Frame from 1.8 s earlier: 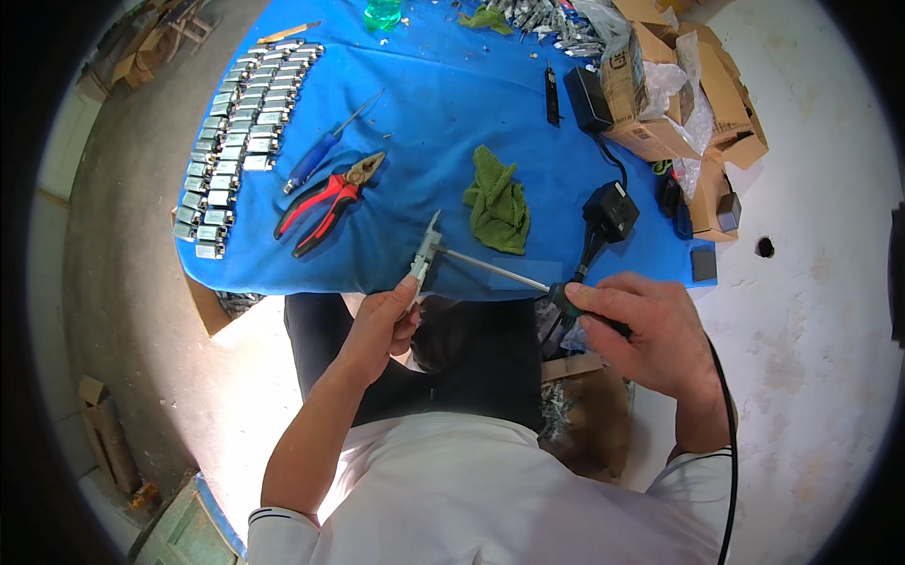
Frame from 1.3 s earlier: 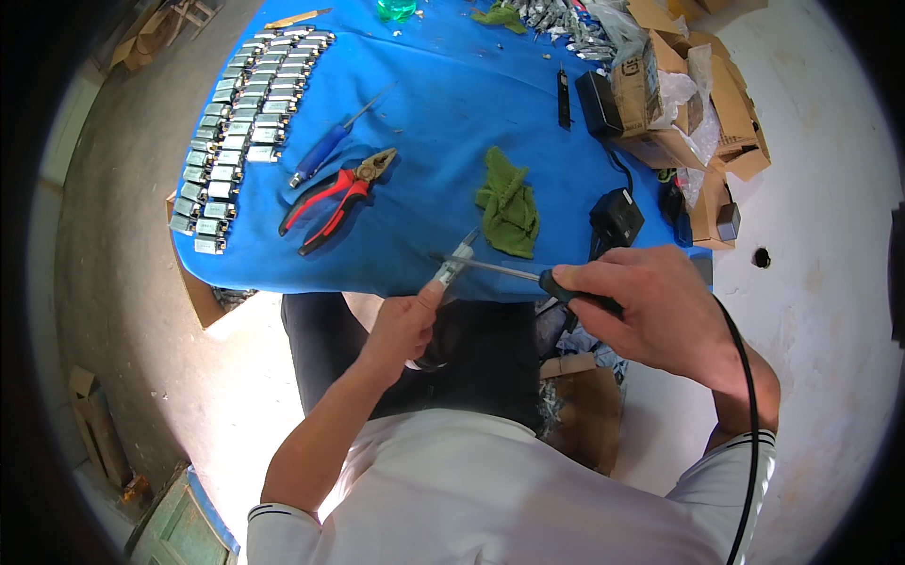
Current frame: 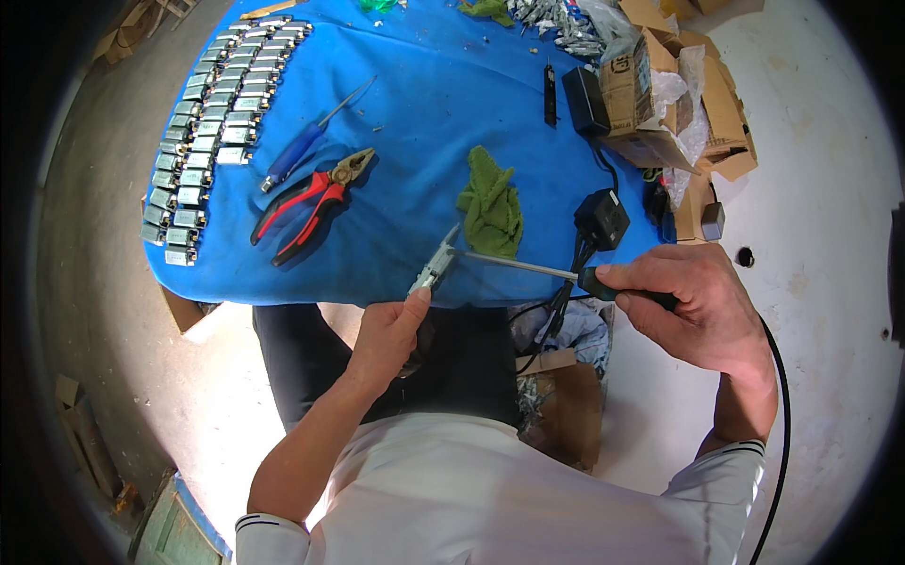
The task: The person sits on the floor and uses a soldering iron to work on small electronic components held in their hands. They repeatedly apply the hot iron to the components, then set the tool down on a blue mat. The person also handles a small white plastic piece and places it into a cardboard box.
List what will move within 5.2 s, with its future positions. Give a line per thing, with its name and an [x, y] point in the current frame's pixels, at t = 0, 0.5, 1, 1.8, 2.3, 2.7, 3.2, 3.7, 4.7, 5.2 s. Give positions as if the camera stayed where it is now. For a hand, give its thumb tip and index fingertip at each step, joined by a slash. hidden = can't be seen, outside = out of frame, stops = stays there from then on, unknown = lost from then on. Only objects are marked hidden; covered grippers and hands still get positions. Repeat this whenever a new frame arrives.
green-handled screwdriver: [585, 280] [575, 265] [562, 234] [546, 234] [605, 206] [600, 274] [585, 300] [574, 304] [550, 338] [574, 285]
metal component with white plastic tip: [437, 264] [435, 265] [439, 265] [453, 281] [439, 267] [422, 271] [422, 271] [425, 270] [404, 227] [407, 202]
slotted metal bracket: [431, 273] [429, 273] [434, 273] [446, 289] [434, 275] [415, 280] [415, 281] [418, 280] [404, 240] hidden
left hand: [423, 288]/[411, 337] [419, 286]/[412, 339] [422, 291]/[410, 340] [438, 301]/[424, 335] [416, 289]/[415, 337] [387, 287]/[387, 337] [387, 285]/[389, 335] [394, 286]/[395, 332] [398, 252]/[422, 314] [392, 206]/[410, 264]
right hand: [634, 301]/[615, 279] [626, 280]/[603, 261] [617, 243]/[597, 225] [591, 225]/[576, 212] [653, 236]/[647, 197] [643, 290]/[645, 274] [624, 313]/[628, 297] [621, 323]/[623, 304] [575, 381]/[588, 346] [591, 325]/[608, 295]

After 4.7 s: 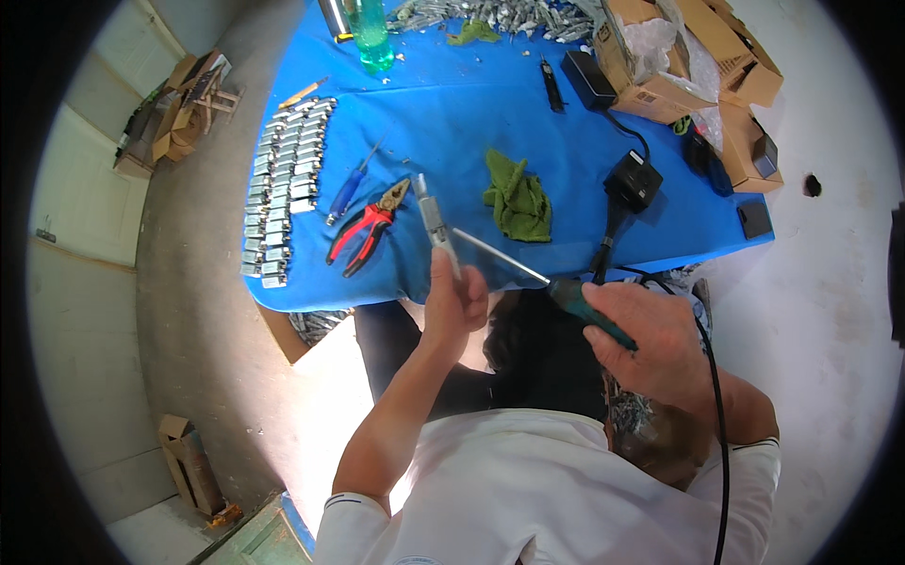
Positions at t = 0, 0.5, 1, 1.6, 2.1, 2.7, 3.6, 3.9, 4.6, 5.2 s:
green-handled screwdriver: [557, 288] [573, 237] [491, 226] [471, 217] [469, 222] [499, 168] [588, 296] [582, 297] [558, 316] [544, 327]
metal component with white plastic tip: [436, 227] [437, 209] [466, 234] [475, 240] [473, 273] [461, 255] [466, 261] [468, 262] [469, 265] [461, 258]
slotted metal bracket: [438, 237] hidden hidden hidden hidden [457, 264] [462, 271] [463, 272] [464, 275] [457, 270]
left hand: [435, 248]/[466, 297] [424, 214]/[454, 258] [488, 248]/[496, 285] [516, 290]/[505, 314] [424, 262]/[452, 296] [427, 274]/[445, 304] [436, 282]/[450, 310] [440, 284]/[451, 311] [444, 291]/[452, 320] [445, 291]/[453, 321]
right hand: [598, 331]/[593, 289] [609, 274]/[608, 238] [509, 242]/[495, 241] [501, 270]/[504, 228] [519, 256]/[498, 212] [522, 220]/[519, 186] [624, 319]/[617, 292] [615, 321]/[607, 296] [579, 338]/[571, 309] [567, 331]/[551, 323]

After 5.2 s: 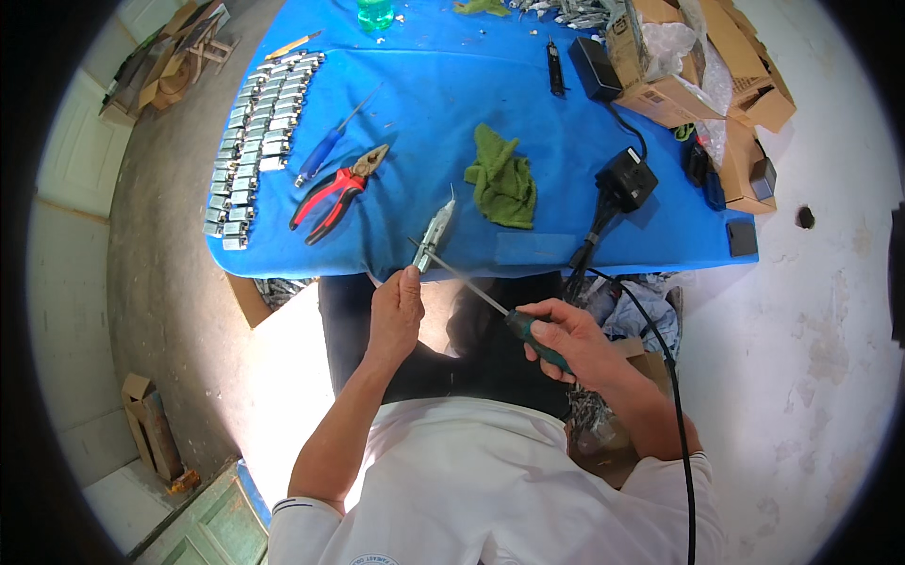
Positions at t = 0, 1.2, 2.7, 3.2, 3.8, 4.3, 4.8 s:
green-handled screwdriver: [513, 319] [462, 351] [480, 342] [458, 327] [509, 310] [526, 180] [420, 189]
metal component with white plastic tip: [434, 234] [439, 238] [447, 248] [449, 235] [431, 235] [405, 220] [424, 226]
slotted metal bracket: [428, 247] [430, 250] [436, 259] [443, 249] [421, 248] [402, 236] [416, 235]
left hand: [413, 268]/[418, 301] [406, 263]/[411, 301] [399, 262]/[406, 303] [423, 268]/[431, 307] [386, 254]/[393, 297] [388, 256]/[398, 297] [414, 266]/[433, 300]
right hand: [538, 327]/[522, 316] [465, 376]/[466, 343] [499, 334]/[459, 354] [473, 322]/[444, 345] [515, 334]/[521, 315] [515, 208]/[533, 184] [410, 250]/[443, 232]

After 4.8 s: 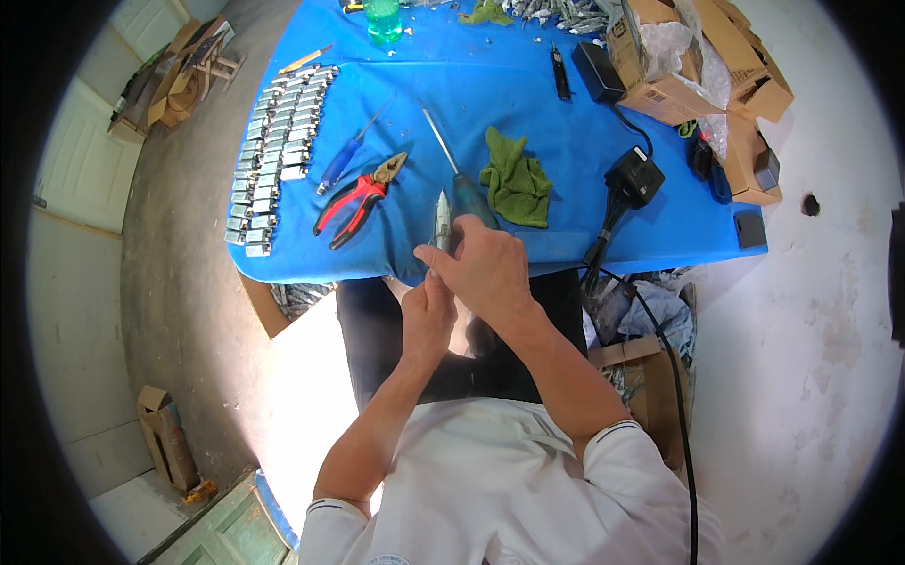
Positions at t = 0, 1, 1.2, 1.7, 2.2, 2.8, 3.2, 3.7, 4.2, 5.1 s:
metal component with white plastic tip: [443, 229] [444, 228] [448, 220] [490, 200] [478, 213] [477, 248] [439, 303] [400, 331] [415, 330] [449, 363]
slotted metal bracket: [436, 237] [435, 238] [436, 228] [414, 229] [415, 225] [413, 232] [413, 232] [415, 229] [577, 368] hidden
left hand: [434, 267]/[454, 299] [454, 271]/[465, 308] [457, 275]/[473, 301] [424, 257]/[433, 300] [408, 247]/[426, 291] [400, 271]/[431, 310] [400, 285]/[439, 318] [374, 302]/[402, 326] [385, 302]/[413, 327] [421, 320]/[460, 335]
right hand: [430, 251]/[461, 234] [447, 244]/[455, 237] [444, 251]/[456, 240] [499, 209]/[474, 217] [494, 218]/[469, 218] [489, 251]/[470, 247] [455, 307]/[448, 304] [411, 260]/[427, 240] [592, 391]/[594, 380] [444, 334]/[434, 334]

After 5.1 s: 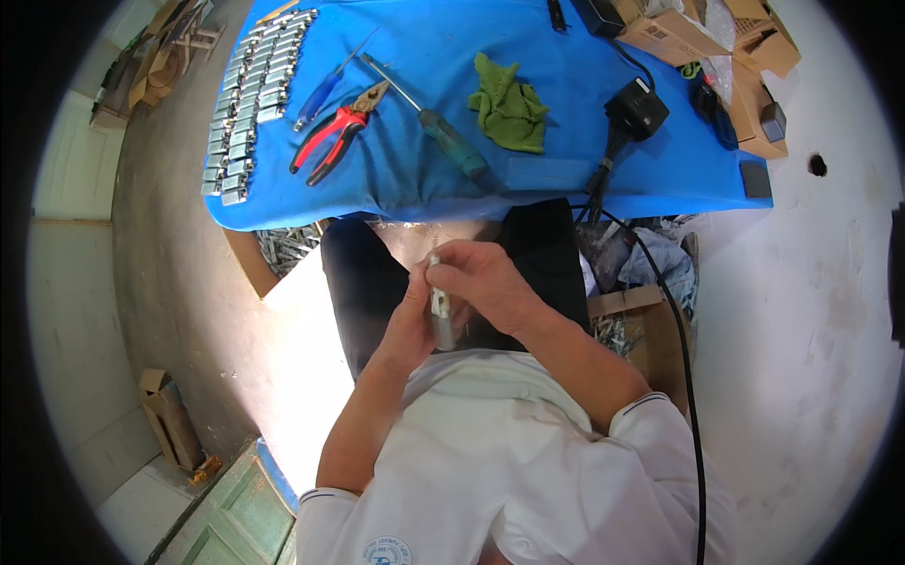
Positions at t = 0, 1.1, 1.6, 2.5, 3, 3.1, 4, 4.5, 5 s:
metal component with white plastic tip: [440, 304] [466, 261] [465, 259] [491, 272] [485, 283] [485, 285] [473, 265] [467, 260] [467, 259]
left hand: [407, 257]/[451, 273] [437, 256]/[456, 303] [429, 240]/[450, 283] [477, 290]/[466, 306] [484, 303]/[467, 307] [483, 301]/[466, 307] [437, 255]/[455, 305] [432, 251]/[441, 301] [430, 243]/[438, 289]
right hand: [433, 270]/[422, 271] [472, 248]/[458, 245] [473, 257]/[468, 244] [495, 274]/[488, 264] [494, 262]/[488, 278] [495, 259]/[489, 280] [496, 246]/[473, 259] [473, 273]/[471, 255] [466, 268]/[471, 250]

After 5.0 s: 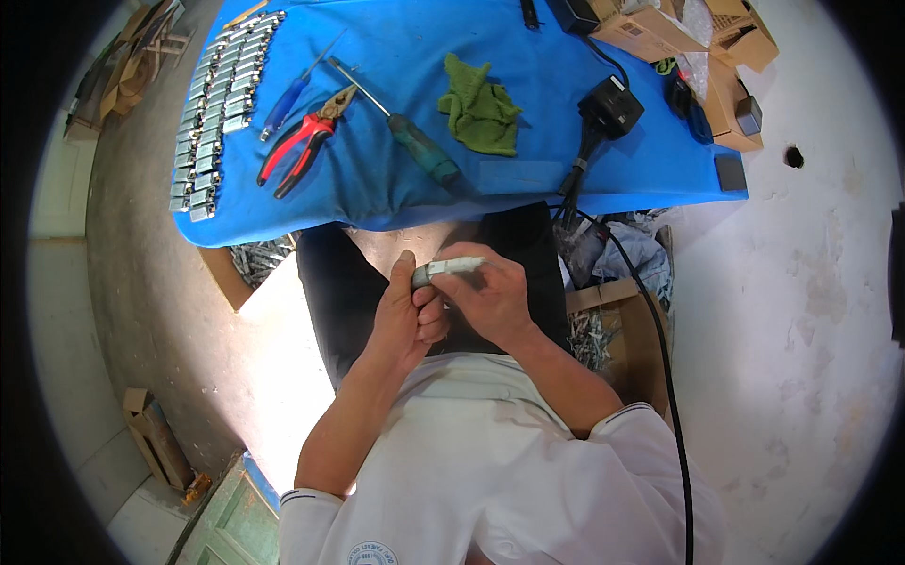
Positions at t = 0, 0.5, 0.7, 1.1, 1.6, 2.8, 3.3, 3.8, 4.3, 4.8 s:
metal component with white plastic tip: [441, 268] [461, 277] [452, 277] [451, 281] [448, 295] [459, 272] [465, 279] [468, 283] [477, 286] [480, 301]
left hand: [403, 253]/[414, 300] [427, 270]/[433, 324] [416, 267]/[424, 320] [410, 264]/[422, 321] [423, 290]/[425, 326] [425, 259]/[430, 306] [434, 271]/[434, 316] [438, 274]/[435, 321] [446, 276]/[441, 323] [449, 295]/[443, 343]
right hand: [441, 277]/[445, 259] [476, 267]/[459, 263] [469, 254]/[456, 258] [474, 256]/[456, 262] [460, 292]/[458, 281] [473, 245]/[469, 267] [473, 244]/[478, 272] [479, 248]/[485, 273] [485, 252]/[489, 275] [487, 273]/[493, 296]

